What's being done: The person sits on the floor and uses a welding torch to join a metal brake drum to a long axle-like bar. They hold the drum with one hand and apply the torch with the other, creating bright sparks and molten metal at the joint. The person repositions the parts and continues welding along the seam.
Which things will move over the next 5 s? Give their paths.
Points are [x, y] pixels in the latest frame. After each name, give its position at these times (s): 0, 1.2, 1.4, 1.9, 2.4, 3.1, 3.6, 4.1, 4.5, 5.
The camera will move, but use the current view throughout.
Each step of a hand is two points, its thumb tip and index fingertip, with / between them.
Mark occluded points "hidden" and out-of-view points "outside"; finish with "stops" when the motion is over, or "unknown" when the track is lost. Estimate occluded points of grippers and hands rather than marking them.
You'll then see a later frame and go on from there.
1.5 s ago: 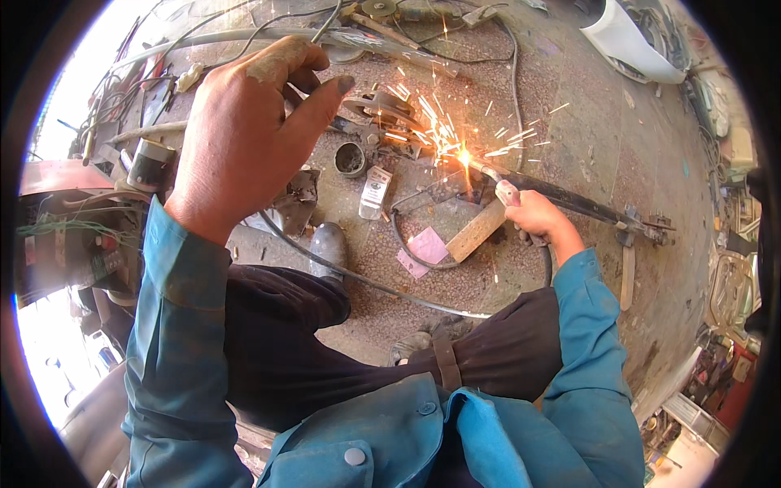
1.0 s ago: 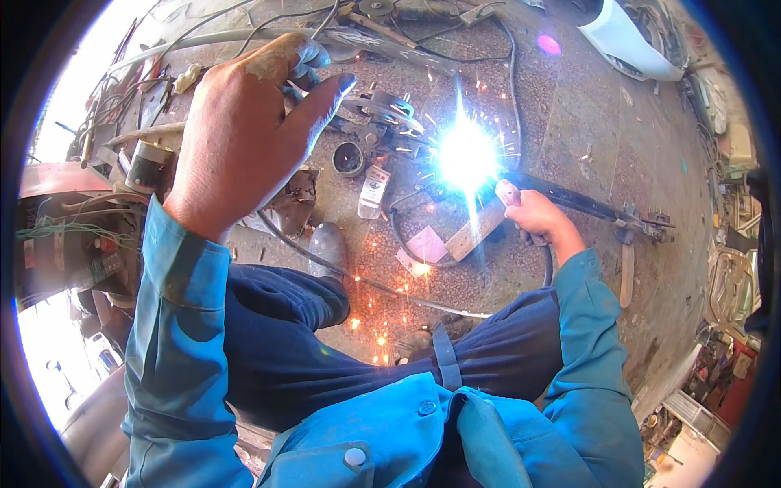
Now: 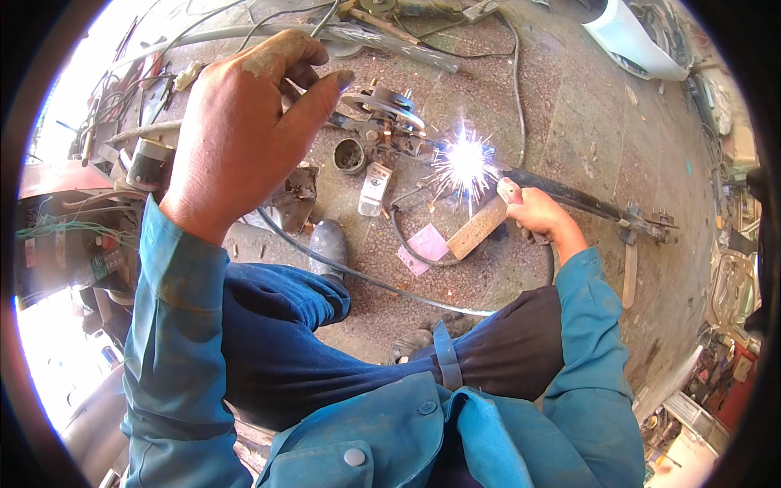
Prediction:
left hand: [329, 82]/[318, 65] [329, 83]/[319, 61] [326, 85]/[313, 65] [331, 86]/[313, 61] [329, 84]/[318, 60] [331, 85]/[312, 51] [335, 82]/[325, 59] [345, 84]/[329, 59] [342, 88]/[313, 37] [337, 83]/[318, 56]

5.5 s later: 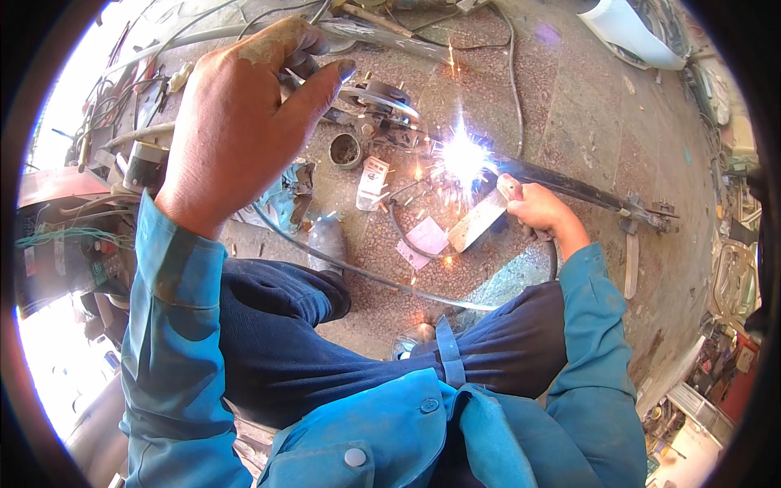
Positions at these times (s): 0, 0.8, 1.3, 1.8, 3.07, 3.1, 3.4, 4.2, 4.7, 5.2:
welding torch: [508, 185] [509, 187] [507, 186] [510, 188] [508, 188] [510, 189] [507, 188] [565, 205] [580, 245] [571, 238]
left hand: [329, 75]/[316, 49] [339, 74]/[320, 37] [330, 74]/[306, 47] [338, 74]/[318, 52] [334, 77]/[308, 58] [336, 77]/[310, 57] [331, 76]/[307, 60] [308, 134]/[308, 106] [312, 127]/[322, 103] [348, 150]/[351, 103]
right hand: [512, 208]/[516, 213] [512, 207]/[515, 212] [510, 207]/[511, 207] [512, 211]/[516, 212] [510, 210]/[515, 210] [510, 210]/[516, 211] [509, 208]/[511, 207] [556, 222]/[557, 226] [571, 257]/[569, 263] [562, 250]/[561, 255]

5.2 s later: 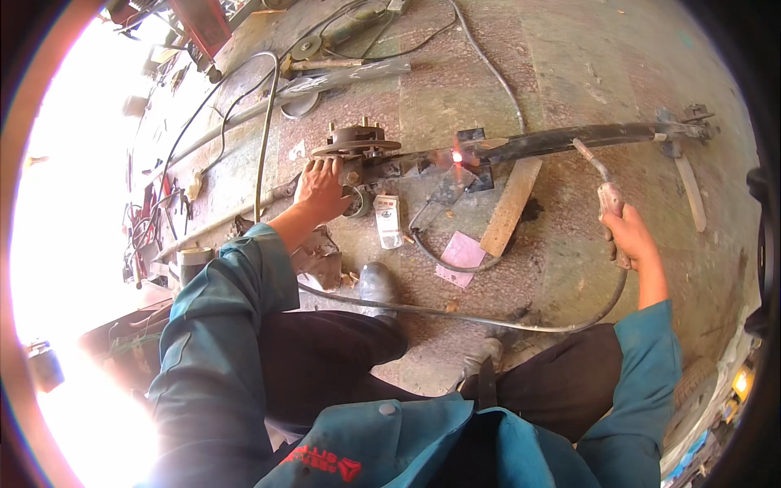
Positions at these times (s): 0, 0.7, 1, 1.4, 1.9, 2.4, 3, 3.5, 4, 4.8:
welding torch: [609, 196] [603, 197] [607, 204] [598, 195] [594, 194] [619, 187] [630, 196] [633, 193] [628, 192] [623, 208]
long axle bar with brake hub: [491, 151] [488, 151] [488, 151] [488, 151] [488, 151] [492, 152] [493, 152] [505, 172] [506, 168] [488, 115]
metal ground clamp: [447, 192] [447, 192] [447, 192] [447, 192] [435, 222] stops
left hand: [354, 199]/[336, 156] [347, 180]/[336, 152] [350, 184]/[343, 157] [413, 232]/[404, 204] [418, 246]/[407, 237] [325, 194]/[318, 169] [321, 183]/[320, 179] [334, 212]/[325, 202] [350, 193]/[369, 162] [345, 156]/[326, 101]
right hand: [603, 215]/[605, 221] [598, 215]/[600, 222] [602, 221]/[603, 227] [595, 214]/[596, 220] [592, 211]/[594, 217] [609, 201]/[610, 208] [616, 204]/[618, 215] [619, 196]/[619, 209] [616, 193]/[618, 211] [612, 213]/[613, 222]

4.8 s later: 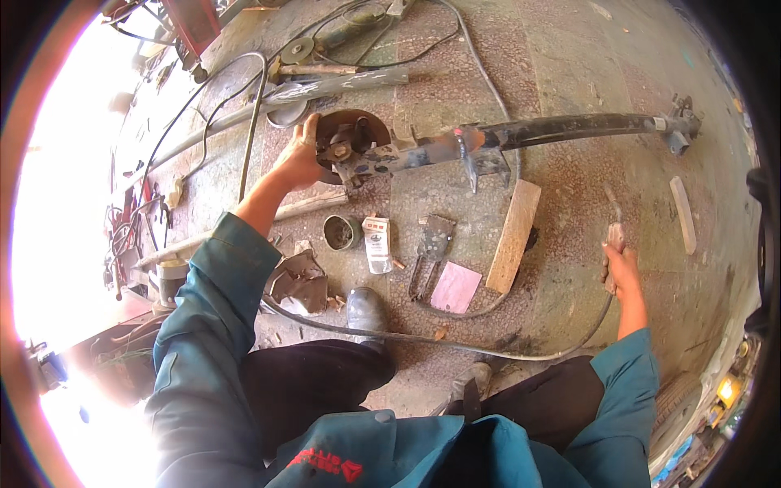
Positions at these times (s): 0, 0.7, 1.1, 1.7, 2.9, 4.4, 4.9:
welding torch: [615, 237] [598, 232] [628, 228] [619, 218] [625, 213] [519, 177] [507, 173]
metal ground clamp: [433, 246] [433, 246] [433, 246] [429, 249] [442, 190] stops
left hand: [329, 175]/[311, 113] [321, 172]/[304, 116] [359, 232]/[356, 211] [432, 276]/[406, 260] [448, 214]/[423, 207] [573, 279]/[538, 187] [569, 268]/[516, 178]
right hand: [604, 241]/[603, 249] [594, 241]/[593, 246] [616, 231]/[613, 236] [612, 226]/[610, 231] [619, 222]/[616, 228] [526, 201]/[532, 208] [514, 206]/[527, 208]

